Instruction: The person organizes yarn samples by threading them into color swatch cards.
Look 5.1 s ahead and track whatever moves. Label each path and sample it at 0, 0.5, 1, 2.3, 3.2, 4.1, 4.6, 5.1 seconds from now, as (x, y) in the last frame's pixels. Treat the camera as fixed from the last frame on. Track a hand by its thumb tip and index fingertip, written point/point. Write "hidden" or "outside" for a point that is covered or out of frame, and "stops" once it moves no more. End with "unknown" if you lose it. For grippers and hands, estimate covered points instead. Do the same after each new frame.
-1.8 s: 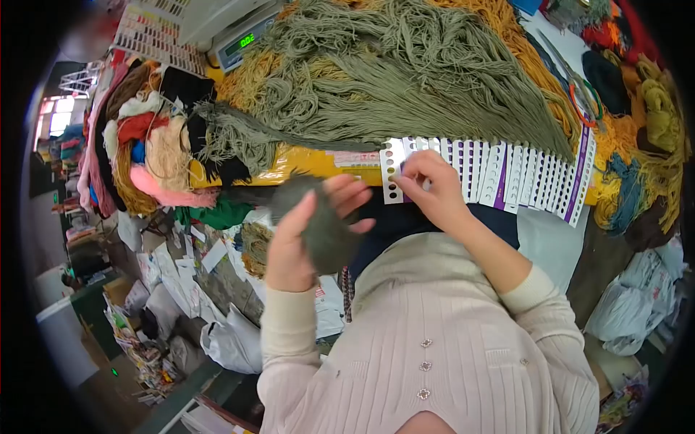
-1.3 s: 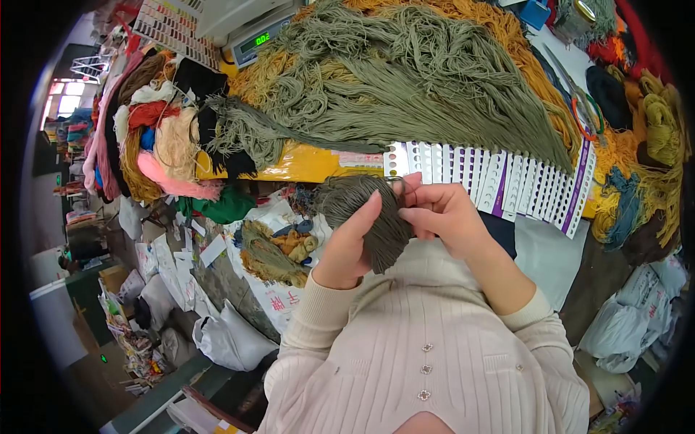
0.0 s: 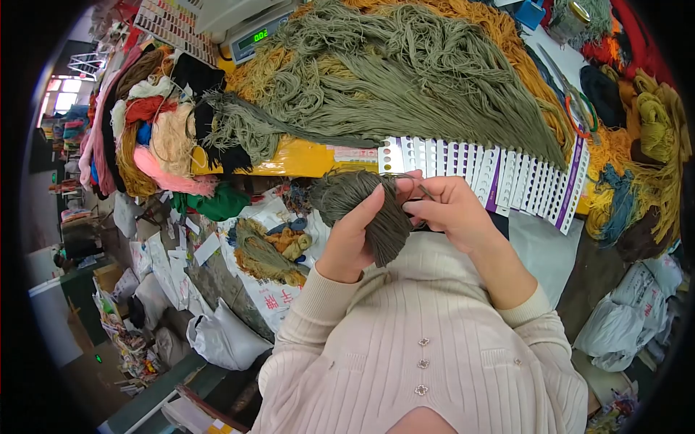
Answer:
dark green yarn skein: (361, 206) (363, 207) (363, 208) (371, 209) (371, 207) (368, 209) (332, 208) (298, 193)
bunch of dark green yarn strands: hidden hidden hidden hidden hidden hidden (433, 173) (482, 167)
left hand: (373, 185)/(408, 183) (378, 187)/(416, 180) (385, 192)/(409, 181) (382, 186)/(414, 186) (389, 190)/(413, 187) (395, 196)/(410, 185) (301, 201)/(304, 199) (291, 159)/(302, 160)
right hand: (413, 202)/(399, 193) (429, 195)/(416, 200) (424, 196)/(413, 194) (426, 206)/(409, 195) (429, 202)/(418, 196) (423, 198)/(413, 193) (501, 169)/(494, 154) (510, 116)/(507, 112)

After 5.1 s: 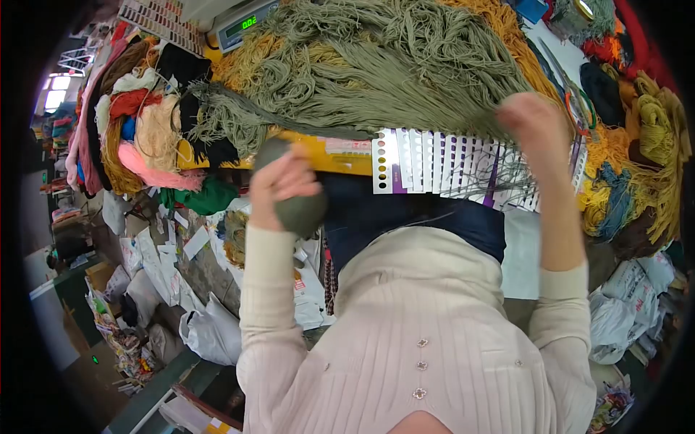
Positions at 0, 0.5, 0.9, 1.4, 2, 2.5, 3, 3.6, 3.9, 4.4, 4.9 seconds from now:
dark green yarn skein: (288, 190) (354, 140) (357, 136) (334, 137) (351, 141) (194, 168) (358, 180) (356, 191) (355, 195) stops
bunch of dark green yarn strands: (483, 163) (490, 143) (488, 145) (483, 149) (469, 151) (261, 129) (293, 126) stops
white and purple swatch card: (390, 162) (404, 161) (403, 160) (387, 163) (395, 167) (387, 167) (384, 155) stops
left hand: (280, 153)/(292, 155) (394, 144)/(395, 148) (395, 134)/(398, 145) (372, 137)/(374, 142) (385, 142)/(384, 141) (125, 132)/(131, 128) (368, 160)/(404, 155) (371, 170)/(409, 161) (361, 174)/(402, 166) stops
right hand: (515, 112)/(511, 107) (415, 147)/(415, 135) (401, 159)/(403, 137) (404, 156)/(405, 134) (402, 138)/(410, 130) (392, 155)/(404, 132) (404, 177)/(401, 181) (409, 186)/(403, 189) (416, 186)/(409, 189) (406, 195)/(396, 191) (410, 187)/(402, 186)

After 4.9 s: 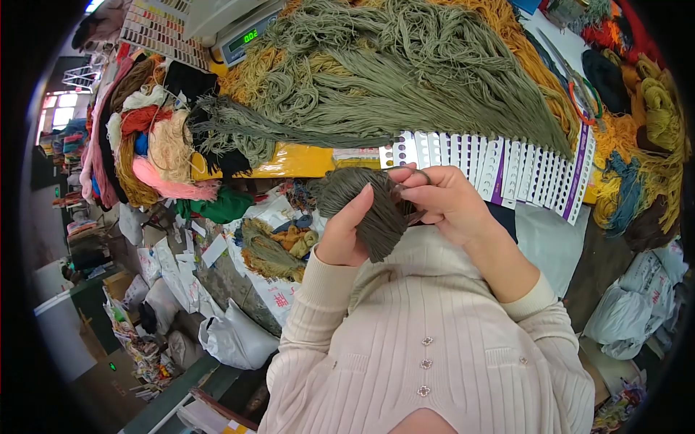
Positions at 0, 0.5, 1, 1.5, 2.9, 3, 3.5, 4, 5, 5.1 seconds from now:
dark green yarn skein: (362, 202) (366, 201) (368, 199) (372, 203) (371, 216) (373, 216) (372, 217) (377, 217) stops
left hand: (365, 182)/(403, 171) (390, 189)/(405, 177) (378, 183)/(401, 177) (372, 183)/(408, 171) (372, 198)/(410, 179) (378, 197)/(414, 178) (372, 199)/(411, 181) (383, 201)/(413, 178) (394, 194)/(411, 184) (393, 194)/(410, 185)
right hand: (410, 190)/(403, 190) (413, 192)/(403, 189) (417, 192)/(409, 189) (409, 195)/(398, 190) (418, 202)/(409, 201) (414, 205)/(408, 206) (436, 194)/(433, 200) (418, 203)/(404, 197) (423, 197)/(416, 194) (424, 197)/(416, 194)

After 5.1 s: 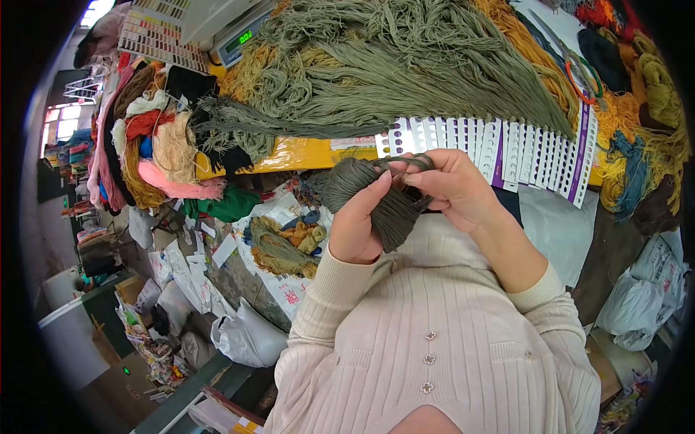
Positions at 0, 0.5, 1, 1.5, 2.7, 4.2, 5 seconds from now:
dark green yarn skein: (368, 194) (369, 193) (299, 201) (336, 156) (357, 131) (170, 180) (265, 215)
bunch of dark green yarn strands: hidden hidden (451, 148) (525, 104) (500, 118) (301, 125) (301, 125)
left hand: (383, 175)/(399, 166) (385, 173)/(397, 162) (248, 208)/(246, 204) (361, 134)/(368, 134) (386, 123)/(389, 130) (111, 176)/(108, 173) (247, 188)/(273, 173)
right hand: (414, 177)/(406, 174) (405, 185)/(397, 182) (568, 127)/(564, 123) (457, 116)/(455, 115) (419, 143)/(421, 123) (239, 316)/(233, 298) (329, 265)/(318, 255)

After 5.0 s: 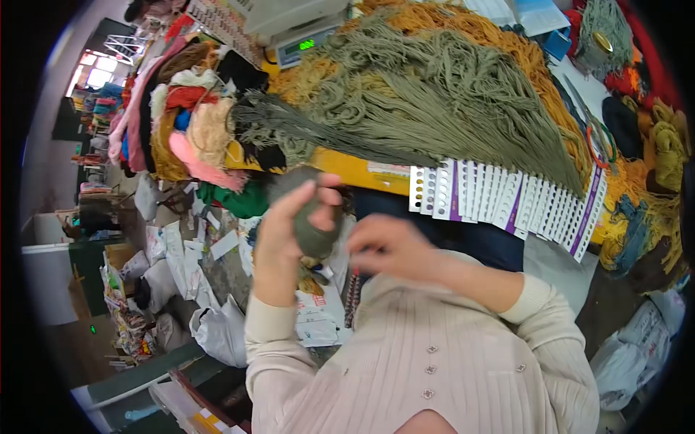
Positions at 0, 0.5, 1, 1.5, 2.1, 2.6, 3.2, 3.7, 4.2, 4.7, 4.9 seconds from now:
dark green yarn skein: (309, 212) (410, 208) (412, 212) (409, 211) (409, 214) stops
left hand: (300, 182)/(326, 176) (437, 204)/(454, 194) (440, 205)/(456, 199) (438, 205)/(453, 201) (442, 209)/(455, 203) (441, 206)/(453, 203) (428, 199)/(450, 201) (434, 203)/(453, 200) (437, 208)/(452, 204) (428, 200)/(452, 199) (427, 199)/(451, 200)
right hand: (358, 270)/(349, 259) (463, 212)/(454, 211) (466, 217)/(459, 215) (465, 216)/(457, 215) (463, 219)/(455, 217) (467, 214)/(455, 209) (476, 211)/(462, 209) (461, 220)/(452, 216) (470, 225)/(460, 216) (459, 220)/(451, 216) (459, 221)/(451, 217)

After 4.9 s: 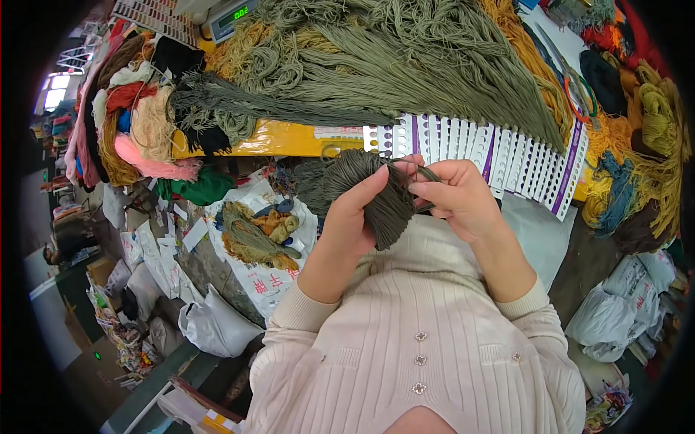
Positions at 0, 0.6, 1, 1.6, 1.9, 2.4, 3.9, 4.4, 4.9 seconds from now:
dark green yarn skein: (364, 189) (364, 189) (359, 190) (260, 195) (359, 132) (370, 120) (365, 123) (207, 138) (358, 164)
bunch of dark green yarn strands: hidden hidden (414, 158) (500, 118) (526, 108) (517, 106) (507, 119) (278, 108) (327, 91)
white and purple swatch card: (406, 137) (406, 137) (406, 137) (406, 137) (406, 137) (426, 135) (435, 145) (427, 150) (425, 146)
left hand: (379, 168)/(409, 165) (384, 171)/(411, 162) (359, 179)/(366, 177) (209, 159)/(224, 148) (407, 125)/(411, 130) (411, 124)/(413, 129) (398, 117)/(395, 126) (147, 94)/(154, 91) (353, 129)/(389, 126)
right hand: (421, 191)/(411, 186) (420, 183)/(406, 177) (452, 171)/(451, 169) (628, 114)/(620, 105) (439, 127)/(441, 124) (419, 151)/(428, 121) (421, 136)/(430, 117) (411, 141)/(422, 118) (421, 138)/(427, 125)

